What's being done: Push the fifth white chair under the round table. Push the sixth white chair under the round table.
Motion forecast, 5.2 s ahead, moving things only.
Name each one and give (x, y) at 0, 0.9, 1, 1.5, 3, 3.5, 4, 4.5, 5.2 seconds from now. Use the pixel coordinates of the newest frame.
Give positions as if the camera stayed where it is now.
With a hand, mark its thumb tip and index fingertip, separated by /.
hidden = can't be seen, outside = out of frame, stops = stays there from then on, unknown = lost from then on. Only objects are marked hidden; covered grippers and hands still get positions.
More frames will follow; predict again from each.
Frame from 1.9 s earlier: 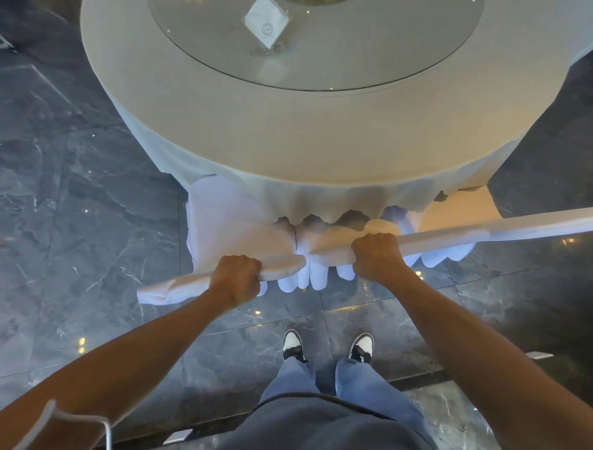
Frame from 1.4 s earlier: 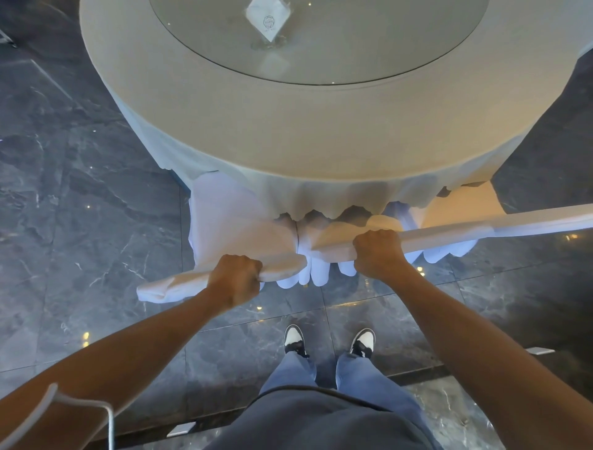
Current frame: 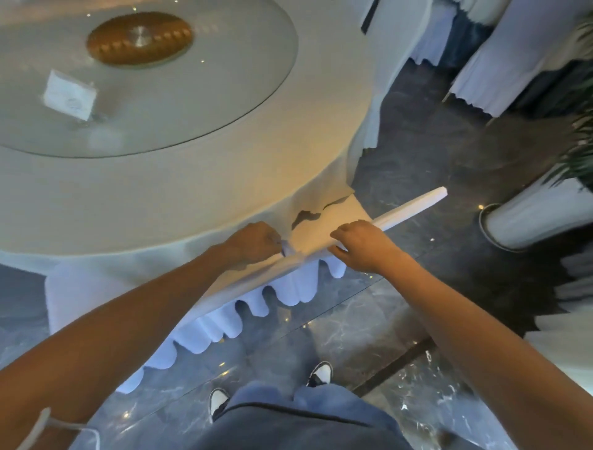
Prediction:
white covered chair: (391, 51) (391, 51) (391, 51) (391, 51) (390, 35) (384, 28) (380, 19) (379, 14) (390, 7)
white covered chair: (361, 11) (361, 11) (361, 11) (361, 11) outside outside outside outside outside
left hand: (281, 246)/(282, 248) (419, 148)/(409, 153) (424, 135)/(414, 139) (445, 69)/(431, 72) outside outside outside outside outside
right hand: (331, 245)/(338, 242) (462, 148)/(458, 147) (467, 135)/(463, 134) (475, 70)/(466, 72) outside outside outside outside outside

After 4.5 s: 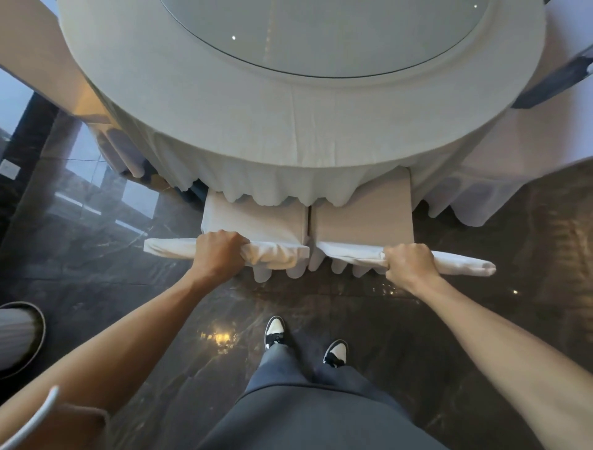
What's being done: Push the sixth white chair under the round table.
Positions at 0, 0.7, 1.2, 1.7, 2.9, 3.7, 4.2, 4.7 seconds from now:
white covered chair: (255, 235) (241, 245) (235, 245) (232, 240) (230, 233) (253, 236) (253, 236) hidden
white covered chair: (366, 232) (359, 234) (357, 238) (354, 235) (353, 234) (348, 239) (372, 240) (372, 240)
left hand: (236, 251)/(247, 243) (250, 279)/(216, 273) (236, 274)/(206, 270) (230, 264)/(194, 260) (222, 254)/(223, 251) (269, 248)/(262, 235) (457, 220)/(443, 197) outside/(569, 157)
right hand: (393, 266)/(392, 259) (373, 270)/(369, 262) (373, 276)/(368, 269) (364, 271)/(360, 264) (369, 266)/(365, 257) (385, 273)/(375, 266) (537, 233)/(527, 233) outside

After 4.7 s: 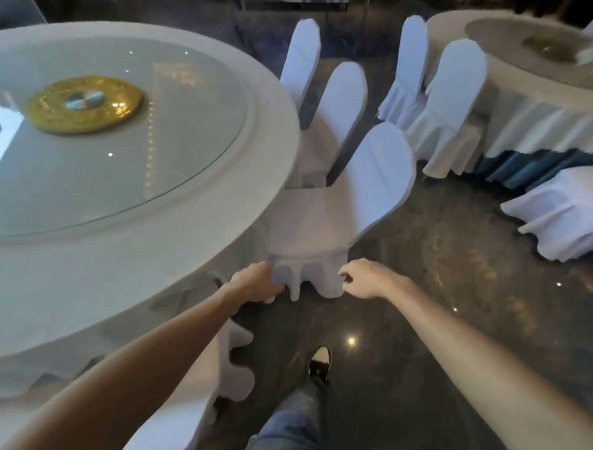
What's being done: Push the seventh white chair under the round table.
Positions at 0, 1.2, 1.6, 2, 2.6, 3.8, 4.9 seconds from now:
white covered chair: (338, 209) (340, 203) (329, 197) (323, 198) (320, 204) (317, 213) (314, 224)
white covered chair: (329, 125) (329, 125) (329, 125) (329, 125) (330, 121) (320, 130) (318, 130)
left hand: (284, 287)/(275, 271) (411, 158)/(396, 159) (391, 142)/(383, 143) (387, 137)/(380, 138) (369, 116)/(358, 118) (373, 118)/(363, 120) (371, 121)/(362, 124)
right hand: (346, 283)/(340, 274) (403, 134)/(393, 137) (379, 120)/(376, 123) (371, 120)/(364, 121) (372, 83)/(355, 89) (349, 78)/(346, 81) (348, 80)/(346, 82)

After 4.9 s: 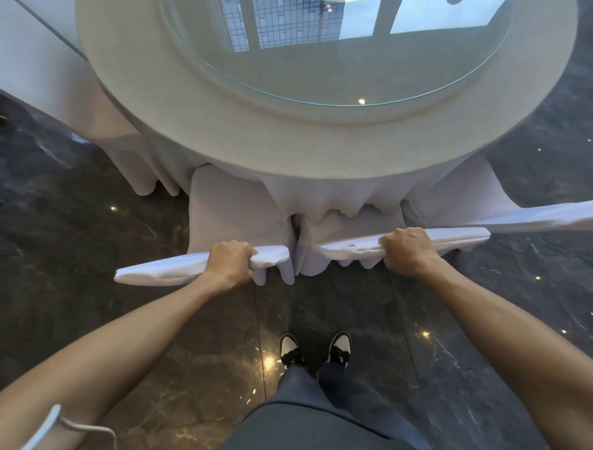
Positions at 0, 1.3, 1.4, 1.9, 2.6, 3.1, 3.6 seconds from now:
white covered chair: (473, 204) (473, 204) (473, 204) (501, 205) (502, 211) stops
left hand: (246, 267)/(253, 255) (316, 255)/(319, 234) (344, 254)/(342, 228) (413, 253)/(414, 237) (449, 243)/(444, 240) stops
right hand: (390, 253)/(392, 253) (405, 254)/(398, 234) (425, 251)/(419, 227) (563, 236)/(559, 219) (576, 231)/(567, 227) (572, 237)/(567, 235) (567, 239)/(560, 237)

